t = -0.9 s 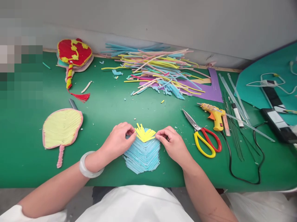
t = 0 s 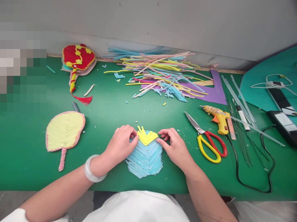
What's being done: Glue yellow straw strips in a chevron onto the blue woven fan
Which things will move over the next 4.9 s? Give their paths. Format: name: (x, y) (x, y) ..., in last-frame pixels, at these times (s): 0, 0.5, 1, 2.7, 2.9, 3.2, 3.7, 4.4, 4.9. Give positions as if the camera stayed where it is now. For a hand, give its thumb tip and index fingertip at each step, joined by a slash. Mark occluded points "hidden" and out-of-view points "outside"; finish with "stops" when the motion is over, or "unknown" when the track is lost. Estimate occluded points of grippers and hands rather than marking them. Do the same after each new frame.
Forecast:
short bent yellow strip: (146, 144) (146, 139) (116, 101) hidden hidden hidden hidden (111, 92) (111, 92)
long yellow strip: hidden hidden hidden hidden hidden hidden hidden (151, 57) (128, 40)
left hand: (135, 136)/(135, 138) (135, 132)/(133, 136) (108, 95)/(106, 97) (133, 67)/(130, 62) unknown
right hand: (158, 138)/(159, 135) (168, 130)/(166, 134) (170, 132)/(167, 135) (171, 129)/(167, 134) stops

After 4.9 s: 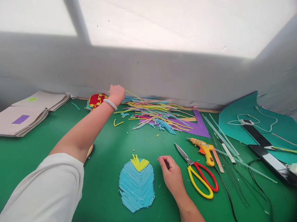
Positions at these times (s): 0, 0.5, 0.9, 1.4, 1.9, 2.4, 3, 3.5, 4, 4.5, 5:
long yellow strip: (134, 95) (125, 106) (177, 190) (165, 184) (174, 191) (163, 189) (142, 174) (141, 177) (140, 177) (144, 181) (145, 178)
left hand: (124, 93)/(123, 93) (106, 135)/(108, 124) (133, 192)/(135, 196) (129, 185)/(129, 189) (130, 181)/(128, 183) (129, 178)/(127, 183) (128, 183)/(130, 171) (136, 190)/(136, 170) (137, 191)/(137, 170) stops
right hand: (160, 156)/(158, 163) (163, 159)/(160, 157) (152, 182)/(149, 182) (152, 185)/(150, 185) (149, 186)/(148, 184) (144, 192)/(142, 188) (146, 178)/(144, 179) (145, 181)/(142, 180) (144, 183)/(140, 179) (143, 182)/(140, 178) (146, 179)/(141, 175)

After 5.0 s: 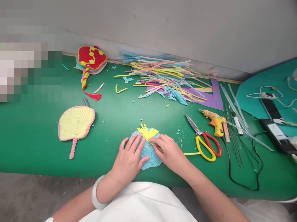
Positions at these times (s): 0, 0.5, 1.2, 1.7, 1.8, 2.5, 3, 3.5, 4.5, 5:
long yellow strip: (154, 144) (153, 141) (172, 120) (165, 117) stops
right hand: (154, 145)/(149, 142) (156, 143)/(149, 142) (156, 136)/(150, 141) (158, 134)/(150, 139) (156, 134)/(152, 138) (159, 133)/(160, 134) (161, 129)/(162, 131) (162, 130)/(161, 132) stops

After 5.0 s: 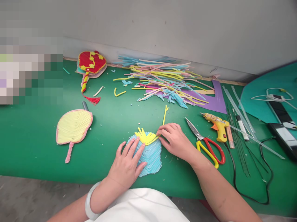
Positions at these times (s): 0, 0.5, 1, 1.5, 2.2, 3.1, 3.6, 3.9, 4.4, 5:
long yellow strip: (163, 123) (178, 137) (175, 137) (172, 134) (165, 127) (172, 121) stops
right hand: (159, 137)/(157, 136) (154, 146)/(150, 144) (148, 144)/(148, 146) (147, 144)/(148, 146) (148, 144)/(145, 146) (159, 137)/(159, 138) (160, 135)/(160, 135) stops

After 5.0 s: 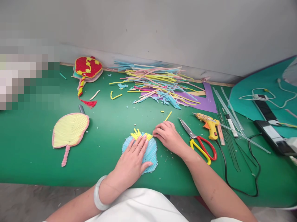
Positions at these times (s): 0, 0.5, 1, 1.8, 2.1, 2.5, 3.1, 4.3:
long yellow strip: (166, 120) (164, 119) (159, 127) stops
red and yellow scissors: (197, 141) (197, 141) (197, 141) (199, 150) (194, 168) (188, 166) (176, 158) (177, 157)
right hand: (154, 134)/(154, 135) (154, 134)/(154, 135) (182, 131)/(178, 129) (195, 155)/(196, 145) (179, 164)/(181, 162) (172, 160)/(179, 168) (162, 155)/(174, 161) (162, 158)/(175, 161)

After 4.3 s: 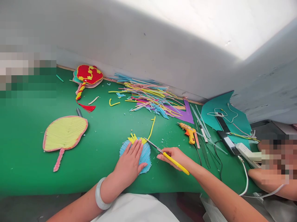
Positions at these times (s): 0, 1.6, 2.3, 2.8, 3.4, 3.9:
red and yellow scissors: (168, 157) (179, 147) stops
yellow hot glue gun: (189, 131) hidden (202, 132) (183, 148) (165, 151) (159, 153)
left hand: (145, 162)/(144, 145) (145, 162)/(146, 144) (134, 172)/(141, 167) (140, 160)/(144, 150) (141, 161)/(143, 144) (141, 158)/(143, 141)

